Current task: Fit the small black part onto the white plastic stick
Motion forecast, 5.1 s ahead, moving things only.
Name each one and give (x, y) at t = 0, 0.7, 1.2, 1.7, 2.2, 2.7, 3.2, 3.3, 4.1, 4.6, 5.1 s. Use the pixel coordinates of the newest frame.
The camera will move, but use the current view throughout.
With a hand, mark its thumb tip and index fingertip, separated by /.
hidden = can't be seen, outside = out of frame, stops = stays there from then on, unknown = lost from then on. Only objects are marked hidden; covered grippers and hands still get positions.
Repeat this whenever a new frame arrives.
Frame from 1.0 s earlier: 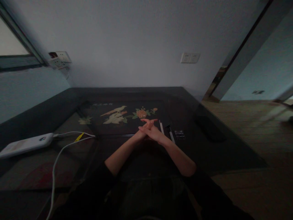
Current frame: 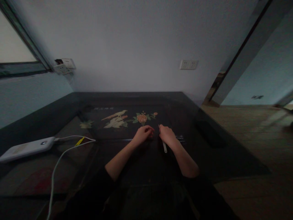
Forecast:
white flat stick: (163, 142) (152, 140) (141, 142) (139, 143) (137, 144) (136, 145) (135, 149) stops
black and silver razor handle: (172, 143) (172, 143) (172, 143) (170, 145) (153, 143) (147, 144) (146, 144) (145, 144) (146, 145) stops
small black razor head: (168, 133) (168, 133) (168, 133) (161, 133) (148, 130) (146, 131) (147, 131) (147, 132) stops
small clear plastic case: (180, 139) (180, 139) (180, 139) (180, 139) (180, 139) (180, 139) (180, 139) (180, 139) (168, 141) (155, 136) (157, 137)
left hand: (152, 130)/(154, 132) (150, 129)/(150, 132) (143, 131)/(143, 129) (139, 134)/(140, 125) (140, 135)/(141, 126) (139, 134)/(140, 126) (146, 133)/(149, 130) (146, 133)/(149, 130) (147, 134)/(151, 132) (147, 134)/(151, 131) (149, 136)/(152, 131)
right hand: (162, 133)/(160, 130) (150, 133)/(150, 133) (168, 130)/(170, 123) (164, 135)/(162, 129) (150, 134)/(148, 130) (146, 134)/(146, 132) (147, 136)/(146, 132) (147, 136)/(147, 131) (165, 137)/(166, 135) (154, 140)/(154, 135) (157, 146)/(154, 136)

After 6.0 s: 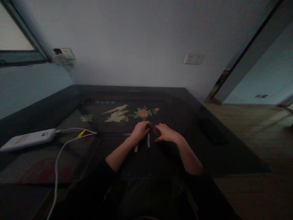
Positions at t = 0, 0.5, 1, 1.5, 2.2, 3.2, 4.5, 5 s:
left hand: (148, 129)/(152, 126) (147, 127)/(150, 124) (147, 128)/(150, 124) (139, 117)/(136, 121) (135, 119)/(132, 121) (137, 119)/(133, 122) stops
right hand: (156, 142)/(154, 132) (156, 140)/(153, 131) (155, 140)/(152, 131) (158, 120)/(160, 123) (161, 117)/(163, 123) stops

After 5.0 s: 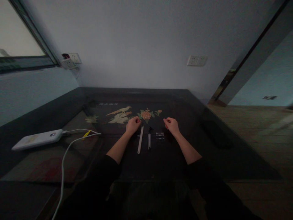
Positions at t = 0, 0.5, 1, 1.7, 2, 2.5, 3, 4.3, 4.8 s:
black and silver razor handle: (149, 141) (149, 141) (149, 141) (149, 141) (149, 141) (149, 141) (149, 141) (149, 140) (147, 128)
small black razor head: (151, 129) (151, 129) (151, 129) (151, 129) (151, 129) (151, 129) (151, 129) (153, 127) (149, 113)
left hand: (140, 122)/(137, 124) (140, 122)/(137, 124) (140, 122)/(137, 124) (140, 122)/(137, 124) (140, 122)/(137, 124) (140, 122)/(137, 124) (139, 122)/(136, 125) (151, 134)/(148, 137) (151, 122)/(148, 124)

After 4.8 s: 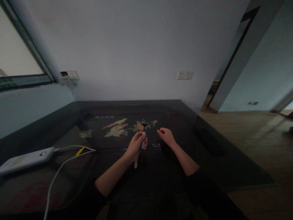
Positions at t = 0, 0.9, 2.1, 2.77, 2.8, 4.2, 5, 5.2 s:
black and silver razor handle: (143, 139) (144, 134) stops
small black razor head: (145, 124) (153, 128) (153, 127) stops
left hand: (147, 134)/(144, 135) (148, 137)/(148, 129) (144, 136)/(148, 128) (143, 136)/(148, 127) (143, 136)/(148, 127) (145, 135)/(146, 127) (145, 135)/(147, 130) (145, 135)/(147, 131)
right hand: (158, 130)/(160, 136) (155, 127)/(154, 132) (152, 131)/(151, 126) stops

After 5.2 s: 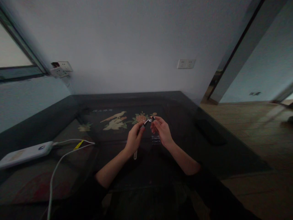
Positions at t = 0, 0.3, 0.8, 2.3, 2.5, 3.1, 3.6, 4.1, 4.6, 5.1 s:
black and silver razor handle: (143, 125) (144, 124) (146, 125) (148, 142) stops
small black razor head: (153, 118) (153, 117) (153, 118) (151, 120) (151, 120) (151, 120) (151, 120) (151, 120) (150, 120) (145, 126)
left hand: (144, 128)/(146, 123) (144, 127)/(145, 123) (146, 127)/(145, 123) (147, 138)/(147, 126) (147, 138)/(150, 135) (148, 141)/(149, 139) (147, 141)/(148, 139) (148, 141)/(149, 139) (148, 140)/(148, 140) (146, 130)/(145, 124)
right hand: (154, 121)/(152, 118) (154, 121)/(152, 118) (154, 119)/(153, 118) (152, 121)/(150, 121) (152, 121)/(150, 121) (152, 121)/(150, 121) (151, 121)/(150, 121) (152, 121)/(149, 121) (152, 121)/(149, 121) (147, 126)/(144, 127)

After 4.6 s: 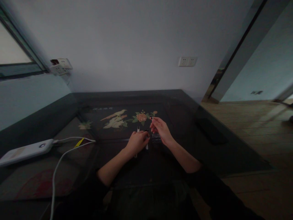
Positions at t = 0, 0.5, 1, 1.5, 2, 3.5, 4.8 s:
white flat stick: (136, 155) (136, 155) (136, 155) (136, 155) (138, 142) (146, 125) (146, 125)
small black razor head: (151, 118) (146, 124) (145, 127) (148, 124) (151, 120) (155, 117) (155, 116)
left hand: (149, 138)/(149, 138) (146, 128)/(146, 123) (146, 129)/(146, 125) (142, 124)/(140, 117) (140, 142)/(135, 143) (148, 126)/(146, 133) (148, 127)/(146, 133)
right hand: (152, 120)/(150, 119) (148, 124)/(144, 125) (148, 126)/(144, 129) (149, 125)/(145, 124) (153, 120)/(150, 120) (157, 117)/(153, 118) (155, 119)/(153, 117)

